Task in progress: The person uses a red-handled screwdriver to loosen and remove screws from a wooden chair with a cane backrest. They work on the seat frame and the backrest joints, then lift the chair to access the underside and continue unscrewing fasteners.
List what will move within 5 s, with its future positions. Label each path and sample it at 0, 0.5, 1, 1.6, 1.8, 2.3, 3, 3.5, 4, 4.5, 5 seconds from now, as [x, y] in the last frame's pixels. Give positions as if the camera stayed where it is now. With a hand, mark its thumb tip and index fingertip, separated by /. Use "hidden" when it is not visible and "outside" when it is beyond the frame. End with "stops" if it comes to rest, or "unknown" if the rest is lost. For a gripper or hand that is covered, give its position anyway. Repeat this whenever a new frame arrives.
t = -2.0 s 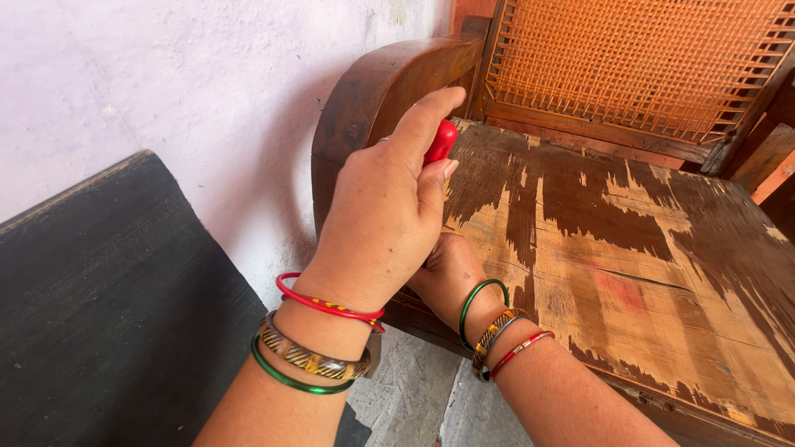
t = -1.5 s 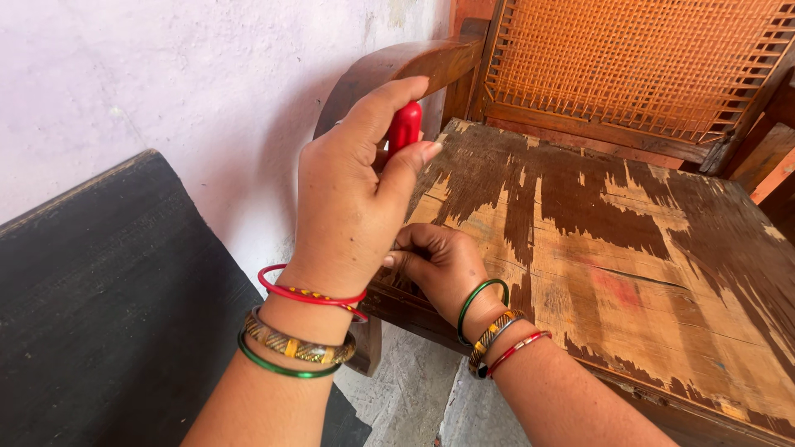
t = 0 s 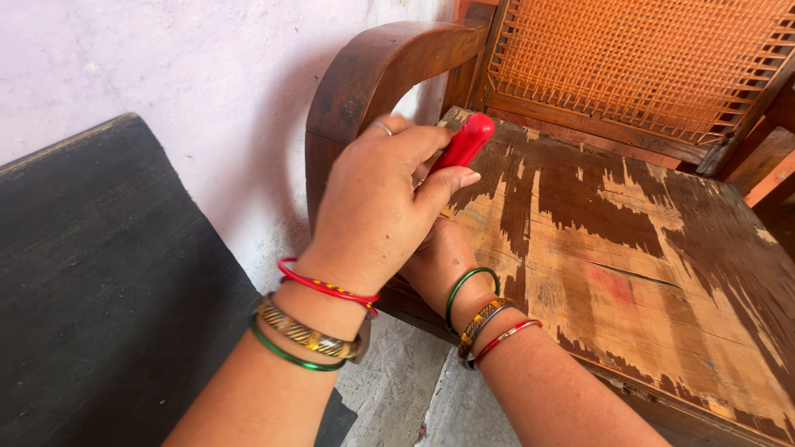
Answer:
red-handled screwdriver: [455, 154] [406, 119] [404, 138] [414, 141] [414, 142] [410, 135] [418, 136] [413, 137] [406, 133] [424, 137] [416, 144]
left hand: [465, 166]/[454, 116] [409, 134]/[412, 55] [439, 150]/[416, 73] [425, 164]/[426, 64] [422, 162]/[424, 66] [417, 155]/[420, 49] [438, 159]/[429, 74] [435, 157]/[423, 74] [415, 148]/[426, 61] [436, 160]/[436, 60] [442, 168]/[444, 70]

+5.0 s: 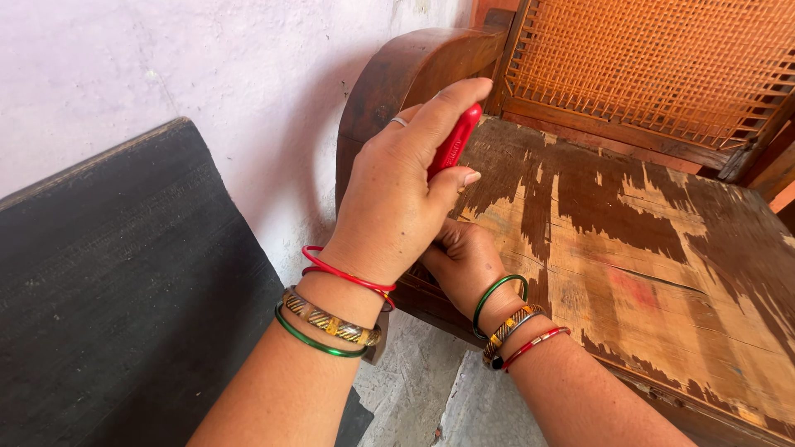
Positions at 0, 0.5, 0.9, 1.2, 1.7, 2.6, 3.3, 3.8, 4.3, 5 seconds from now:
red-handled screwdriver: [448, 151] [447, 144] [462, 150] [433, 136] [437, 142] [444, 139] [468, 155] [452, 150] [440, 144] [440, 145]
left hand: [473, 175]/[481, 81] [447, 164]/[463, 72] [485, 174]/[490, 99] [444, 149]/[455, 74] [465, 166]/[454, 83] [458, 160]/[449, 66] [474, 178]/[475, 113] [462, 176]/[465, 124] [450, 160]/[442, 134] [450, 164]/[437, 130]

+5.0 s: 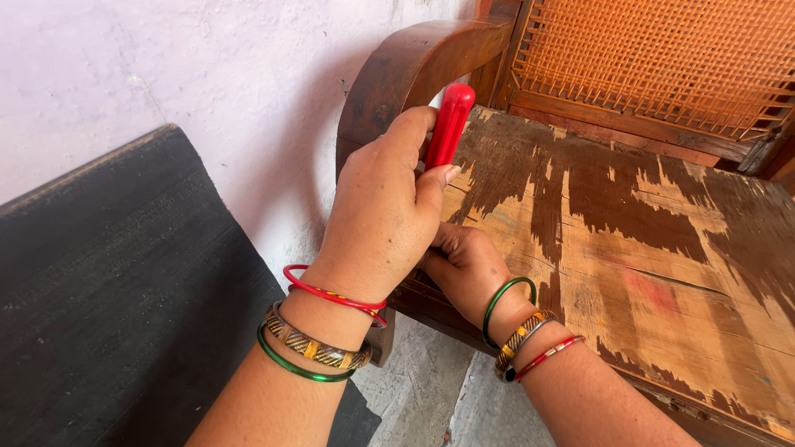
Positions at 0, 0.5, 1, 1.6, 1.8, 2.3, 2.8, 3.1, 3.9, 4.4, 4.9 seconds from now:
red-handled screwdriver: [442, 147] [456, 167] [435, 160] [422, 156] [429, 153] [429, 161] [441, 165] [460, 167] [447, 155] [463, 164] [482, 218]
left hand: [453, 166]/[439, 131] [451, 183]/[455, 136] [462, 186]/[454, 138] [439, 179]/[441, 117] [440, 178]/[445, 118] [431, 191]/[446, 141] [445, 198]/[453, 70] [461, 199]/[443, 71] [455, 180]/[448, 109] [463, 193]/[472, 131] [493, 221]/[512, 194]
right hand: [416, 256]/[402, 243] [418, 258]/[409, 246] [410, 259]/[413, 248] [412, 252]/[407, 241] [410, 254]/[408, 246] [410, 260]/[408, 241] [411, 263]/[409, 244] [413, 257]/[411, 240] [416, 260]/[410, 249] [413, 257]/[413, 245] [489, 206]/[484, 182]

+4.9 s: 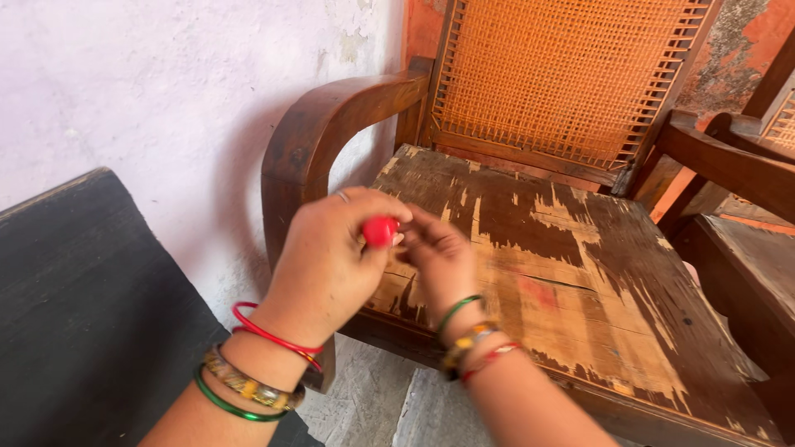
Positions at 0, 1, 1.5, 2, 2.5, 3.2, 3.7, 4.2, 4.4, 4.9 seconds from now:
red-handled screwdriver: [381, 232] [536, 209] [536, 246] [524, 272] [565, 199] [637, 52] [651, 17] [588, 42] [581, 34] [562, 14]
left hand: [391, 234]/[402, 212] [495, 195]/[458, 138] [496, 214]/[487, 153] [512, 207]/[504, 145] [541, 174]/[509, 118] outside outside outside outside outside
right hand: [406, 225]/[402, 206] [551, 241]/[552, 199] [540, 259]/[541, 229] [533, 260]/[529, 256] [569, 206]/[558, 197] [638, 50]/[636, 57] [650, 15]/[652, 20] [592, 43]/[591, 42] [578, 34]/[580, 33] [559, 11]/[567, 15]

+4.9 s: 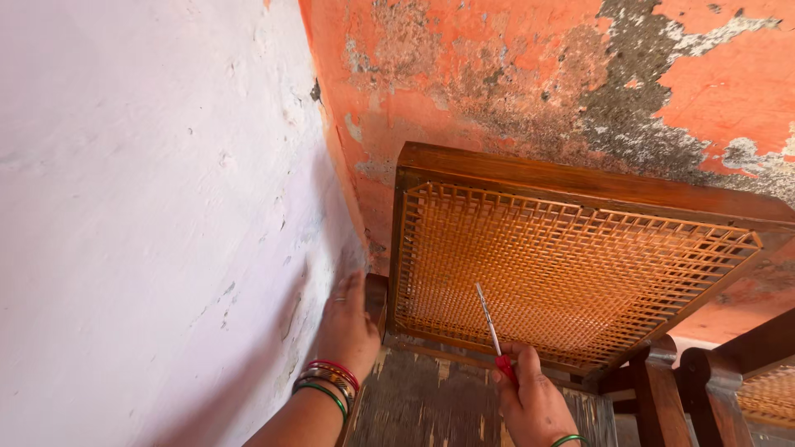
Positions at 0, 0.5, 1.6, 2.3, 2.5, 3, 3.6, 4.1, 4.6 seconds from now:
red-handled screwdriver: [503, 361] [477, 370] [346, 296] [342, 261] [342, 259] [344, 264] [337, 272] [340, 277] [331, 276]
left hand: [364, 317]/[356, 269] [389, 330]/[357, 298] [357, 284]/[357, 273] [353, 257]/[363, 263] [357, 259]/[361, 261] [358, 264]/[362, 268] [355, 272]/[362, 276] stops
right hand: [497, 371]/[510, 352] [477, 376]/[481, 356] [364, 278]/[371, 266] [368, 279]/[371, 263] [371, 288]/[362, 259] [383, 335]/[384, 322] [352, 411]/[377, 401] [358, 403]/[378, 391] [343, 291]/[335, 262]

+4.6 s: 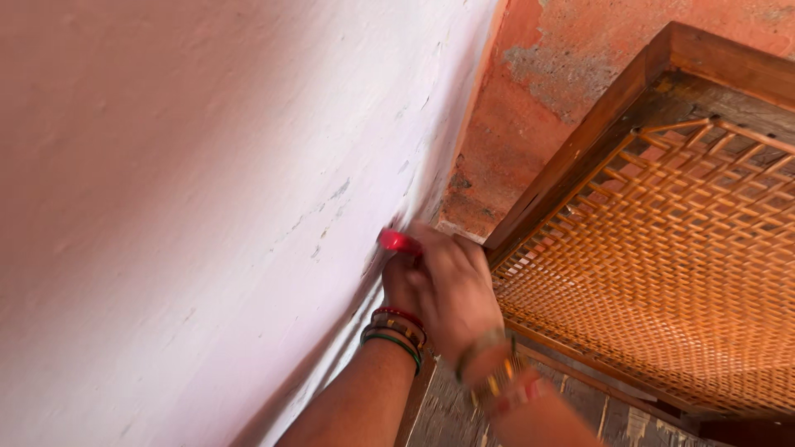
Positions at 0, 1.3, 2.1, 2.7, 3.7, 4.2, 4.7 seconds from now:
red-handled screwdriver: [405, 245] [424, 229] [427, 224] [415, 236] [396, 240] [406, 224] [396, 228]
left hand: [428, 243]/[438, 242] [446, 244]/[452, 246] [458, 245]/[456, 253] [459, 247]/[452, 250] [411, 230]/[440, 223] [448, 233]/[452, 239] [433, 231]/[449, 225]
right hand: [431, 275]/[428, 229] [442, 242]/[432, 226] [450, 246]/[442, 226] [438, 244]/[435, 236] [410, 249]/[395, 217] [401, 240]/[411, 210] [412, 240]/[398, 213]

